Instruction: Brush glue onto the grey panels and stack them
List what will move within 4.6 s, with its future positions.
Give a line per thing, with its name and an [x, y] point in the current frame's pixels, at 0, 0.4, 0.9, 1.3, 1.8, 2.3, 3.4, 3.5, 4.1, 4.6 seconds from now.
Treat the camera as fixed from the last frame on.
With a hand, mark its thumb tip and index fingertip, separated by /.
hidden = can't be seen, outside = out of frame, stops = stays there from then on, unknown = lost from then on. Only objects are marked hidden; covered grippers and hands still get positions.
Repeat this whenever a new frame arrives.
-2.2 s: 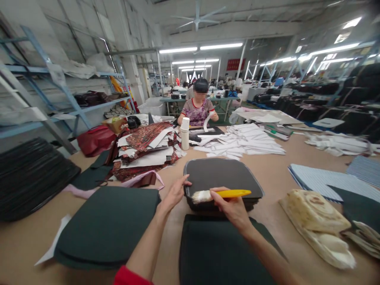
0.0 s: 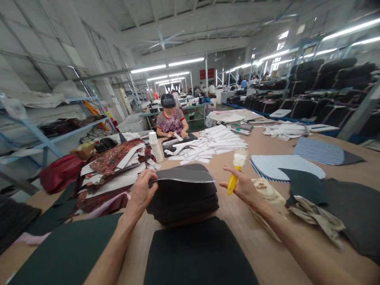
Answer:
yellow-handled glue brush: [236, 173] [222, 180] [265, 244] [269, 265] [262, 268] [264, 269] [254, 264] [254, 263] [256, 264] [252, 270]
grey rounded panel: [183, 174] [183, 178] [185, 230] [198, 283] [201, 283] [201, 281] [196, 281] [196, 278] [197, 279] [199, 278]
left hand: [153, 183]/[156, 180] [134, 184]/[135, 178] [127, 268]/[126, 232] outside/[133, 262] outside/[133, 271] outside/[138, 264] outside/[138, 260] outside/[138, 260] outside/[139, 261] outside/[139, 267]
right hand: [221, 181]/[222, 169] [209, 179]/[208, 175] [240, 244]/[242, 229] [246, 272]/[250, 244] [246, 276]/[245, 245] [248, 276]/[248, 247] [244, 275]/[239, 248] [244, 276]/[240, 249] [245, 276]/[241, 250] [248, 281]/[239, 262]

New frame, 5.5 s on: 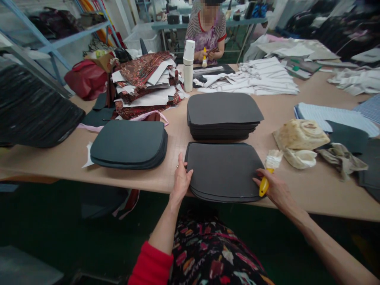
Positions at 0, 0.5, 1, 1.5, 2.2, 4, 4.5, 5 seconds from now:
yellow-handled glue brush: [269, 174] [269, 175] [268, 174] [269, 174] [268, 173] [269, 185] [265, 180] [262, 175]
left hand: [191, 171]/[180, 154] [191, 172]/[179, 155] [190, 175]/[180, 156] [191, 175]/[180, 156] [190, 175]/[181, 157] [246, 146]/[247, 144] [247, 146]/[250, 142] [225, 165]/[228, 163]
right hand: [254, 178]/[255, 172] [254, 180]/[256, 173] [253, 180]/[255, 173] [253, 181]/[256, 173] [253, 181]/[256, 174] [253, 190]/[255, 178] unknown

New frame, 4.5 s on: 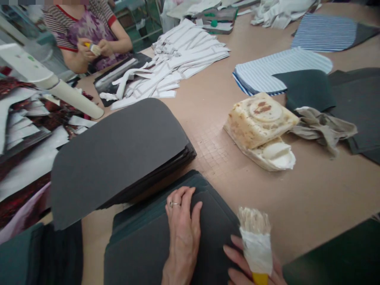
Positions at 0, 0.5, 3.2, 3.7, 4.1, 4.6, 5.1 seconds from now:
yellow-handled glue brush: [247, 251] [238, 244] [208, 242] [205, 253] [178, 256] [214, 246] [252, 229]
left hand: [194, 202]/[196, 191] outside/[168, 284] outside/[108, 275] outside [149, 277]/[148, 250] [167, 276]/[161, 247] outside

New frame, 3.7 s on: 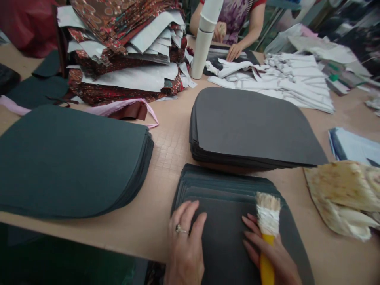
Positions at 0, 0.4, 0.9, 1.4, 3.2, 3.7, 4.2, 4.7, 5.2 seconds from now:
yellow-handled glue brush: [268, 239] [253, 226] [288, 241] [329, 252] [98, 158] outside [330, 235] outside outside
dark green rounded panel: [68, 160] [68, 160] [68, 160] [68, 160] [21, 167] [157, 221] [223, 204] [251, 175] [251, 175]
left hand: [193, 226]/[205, 214] [217, 222]/[226, 204] [239, 232]/[246, 210] [189, 246]/[170, 217] [39, 253]/[69, 221] [97, 251]/[113, 212] [190, 222]/[182, 216] [206, 217]/[201, 193] [260, 156]/[260, 136]
right hand: [246, 239]/[242, 233] [238, 230]/[235, 215] [273, 242]/[273, 228] [296, 247]/[302, 227] [82, 183]/[80, 144] outside/[305, 244] [309, 232]/[306, 211] outside outside/[320, 68]

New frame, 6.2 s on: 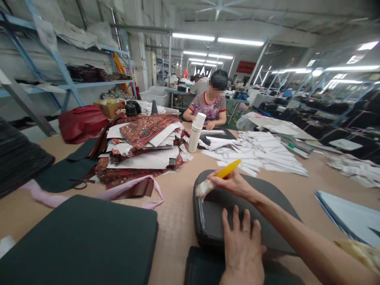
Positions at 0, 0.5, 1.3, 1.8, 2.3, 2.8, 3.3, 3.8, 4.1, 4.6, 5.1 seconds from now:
yellow-handled glue brush: [218, 177] [232, 155] [294, 166] [237, 156] [266, 160] [293, 168] [309, 183] outside outside [261, 248] [265, 247]
left hand: [270, 248]/[258, 222] [270, 246]/[258, 221] [251, 235]/[255, 219] [264, 244]/[257, 219] [250, 234]/[255, 218] [245, 228]/[256, 217] [245, 228]/[260, 217] [250, 228]/[260, 216] [259, 233]/[258, 214] [202, 217]/[211, 195] [203, 215]/[212, 195]
right hand: [209, 179]/[210, 181] [225, 157]/[222, 155] [286, 165]/[281, 166] [230, 157]/[231, 161] [265, 160]/[263, 165] [287, 167]/[284, 172] [304, 179]/[294, 179] outside/[360, 258] outside [253, 248]/[240, 237] [260, 247]/[250, 244]

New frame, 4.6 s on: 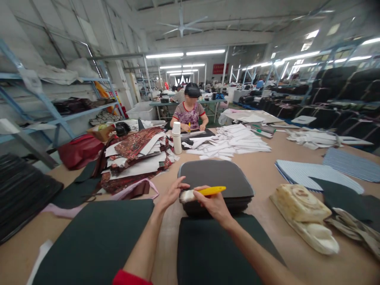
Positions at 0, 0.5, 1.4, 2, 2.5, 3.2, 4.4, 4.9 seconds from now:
yellow-handled glue brush: [203, 192] [207, 192] [345, 203] [316, 208] [326, 216] [314, 198] [310, 271] [304, 271]
grey rounded panel: [216, 178] [216, 178] [216, 178] [216, 178] [216, 175] [252, 182] [237, 261] [236, 264]
left hand: [181, 192]/[186, 178] [181, 191]/[187, 178] [218, 191]/[217, 182] [219, 194]/[217, 186] [212, 192]/[218, 192] [223, 193]/[228, 178] [198, 272]/[175, 239] [197, 271]/[177, 239]
right hand: [196, 191]/[196, 192] [203, 192]/[202, 194] [335, 197]/[316, 190] [299, 204]/[290, 200] [310, 213]/[301, 211] [291, 202]/[286, 191] [291, 275]/[287, 247] [288, 276]/[283, 247]

